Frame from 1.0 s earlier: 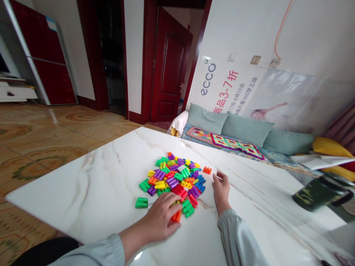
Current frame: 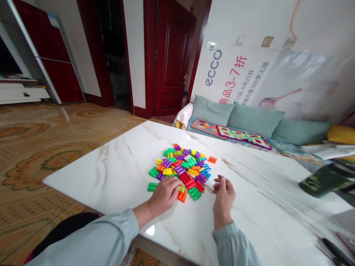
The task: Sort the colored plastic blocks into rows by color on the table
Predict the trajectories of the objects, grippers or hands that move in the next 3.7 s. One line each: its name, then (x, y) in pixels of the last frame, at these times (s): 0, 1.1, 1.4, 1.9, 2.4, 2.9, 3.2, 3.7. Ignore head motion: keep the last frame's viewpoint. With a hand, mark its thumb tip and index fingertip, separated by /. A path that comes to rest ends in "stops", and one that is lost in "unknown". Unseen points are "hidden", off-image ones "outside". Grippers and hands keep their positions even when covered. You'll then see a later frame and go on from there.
orange three-peg block: (182, 196) (187, 193) (177, 187) (182, 186) (182, 181) (186, 182) (191, 181) (224, 165)
lime green block: (182, 189) (182, 189) (183, 189) (191, 184) (197, 172) hidden hidden hidden
left hand: (179, 187)/(184, 188) (188, 201)/(188, 186) (175, 189)/(179, 186) (187, 189)/(185, 187) (185, 185)/(181, 178) (187, 188)/(181, 179) (186, 192)/(186, 183) (186, 200)/(189, 198)
right hand: (222, 177)/(217, 177) (210, 174)/(204, 178) (208, 175)/(203, 180) (192, 184)/(190, 180) (195, 179)/(196, 169) (187, 186)/(187, 181) (194, 181)/(194, 178) (226, 166)/(226, 164)

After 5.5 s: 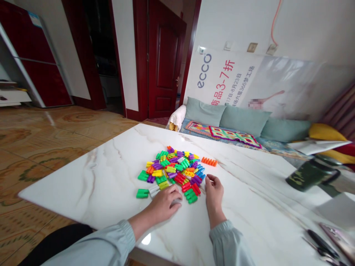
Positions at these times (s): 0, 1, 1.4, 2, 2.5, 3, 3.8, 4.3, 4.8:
green three-peg block: (191, 197) (182, 200) (181, 181) (213, 170) (207, 163) stops
green three-peg block: (185, 163) (185, 163) (185, 163) (185, 163) (185, 163) (185, 163) (185, 163) (184, 160) (213, 167)
purple three-peg block: (196, 180) (185, 180) (189, 183) stops
red two-peg block: (196, 189) hidden hidden (183, 194) stops
left hand: (179, 204)/(183, 202) (180, 205)/(183, 195) (177, 182)/(178, 181) (180, 191)/(181, 188) (180, 190)/(182, 188) (180, 190)/(182, 188) (178, 190)/(182, 189) stops

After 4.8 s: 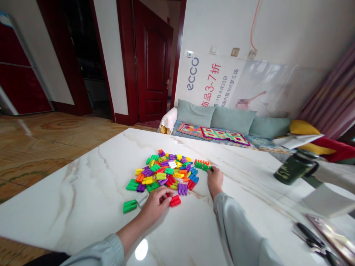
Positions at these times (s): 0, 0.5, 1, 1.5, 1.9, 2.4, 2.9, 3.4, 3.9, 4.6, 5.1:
white three-peg block: (142, 199) (142, 199) (142, 199) (142, 199) (142, 199) (142, 199) (142, 199) (142, 199) (142, 199) (142, 199) (138, 210)
left hand: (170, 198)/(175, 196) (170, 198)/(175, 195) (170, 198)/(175, 196) (170, 198)/(175, 196) (171, 198)/(175, 196) (163, 188)/(167, 187) (148, 182)/(156, 164) (150, 173)/(160, 167) (151, 172)/(158, 166) (155, 165)/(157, 162) (143, 184)/(150, 175)
right hand: (209, 171)/(209, 168) (209, 169)/(208, 166) (212, 171)/(213, 169) (194, 178)/(200, 171) (182, 179)/(190, 169) (198, 173)/(196, 170) (195, 172)/(191, 173) stops

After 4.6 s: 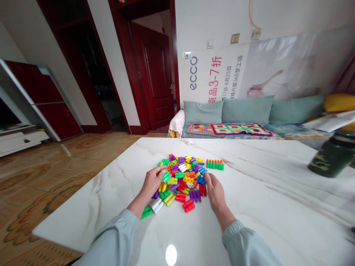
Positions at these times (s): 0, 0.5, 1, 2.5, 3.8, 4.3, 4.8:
white three-peg block: (157, 205) (154, 216) (151, 223) stops
left hand: (164, 170)/(167, 167) (156, 190)/(162, 180) (152, 199)/(161, 181) (168, 179)/(170, 168) (191, 191)/(191, 190) (168, 182)/(172, 177) (169, 187)/(175, 179)
right hand: (206, 173)/(202, 176) (206, 173)/(203, 176) (207, 173)/(202, 177) (207, 172)/(202, 180) (189, 188)/(187, 184) (189, 189)/(188, 189) (188, 190)/(187, 189)

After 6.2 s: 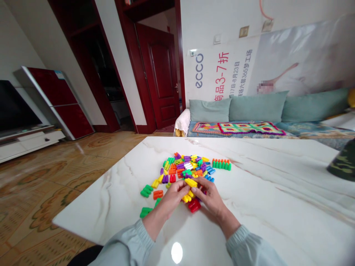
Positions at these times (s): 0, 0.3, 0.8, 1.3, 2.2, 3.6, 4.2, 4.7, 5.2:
yellow three-peg block: (191, 183) (195, 180) (211, 173) (205, 172) (198, 180) (216, 169) stops
yellow three-peg block: (187, 196) (186, 195) (181, 176) (184, 177) (188, 181) stops
left hand: (193, 186)/(194, 184) (190, 182)/(192, 185) (181, 179)/(183, 176) (184, 179)/(183, 177) (191, 184)/(188, 179) stops
right hand: (191, 187)/(188, 183) (198, 181)/(192, 179) (211, 172)/(210, 171) (206, 175)/(206, 170) (196, 184)/(194, 176) (222, 171)/(219, 165) (215, 173)/(214, 172) (214, 173)/(214, 171) (220, 171)/(221, 172)

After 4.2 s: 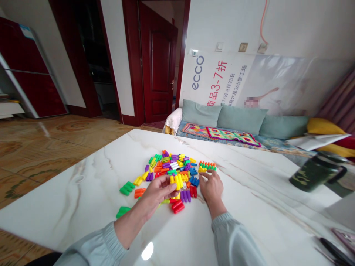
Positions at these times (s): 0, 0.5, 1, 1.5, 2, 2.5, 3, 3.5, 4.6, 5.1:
yellow three-peg block: (176, 181) (176, 181) (176, 181) (178, 183) (179, 185) (179, 185) (176, 182) (216, 169) (213, 173) (212, 172)
left hand: (179, 184)/(176, 181) (179, 184)/(176, 181) (180, 185)/(176, 181) (181, 186)/(178, 182) (181, 188)/(179, 184) (181, 188)/(178, 184) (178, 184)/(177, 180) (175, 186)/(174, 179) (179, 192)/(179, 189) (178, 191)/(179, 190)
right hand: (201, 175)/(200, 174) (200, 175)/(200, 173) (206, 173)/(207, 174) (203, 173)/(205, 173) (204, 172)/(205, 173) (207, 173)/(206, 169) (184, 181)/(181, 181) (217, 173)/(215, 172) (219, 176)/(217, 171) (214, 176)/(217, 170)

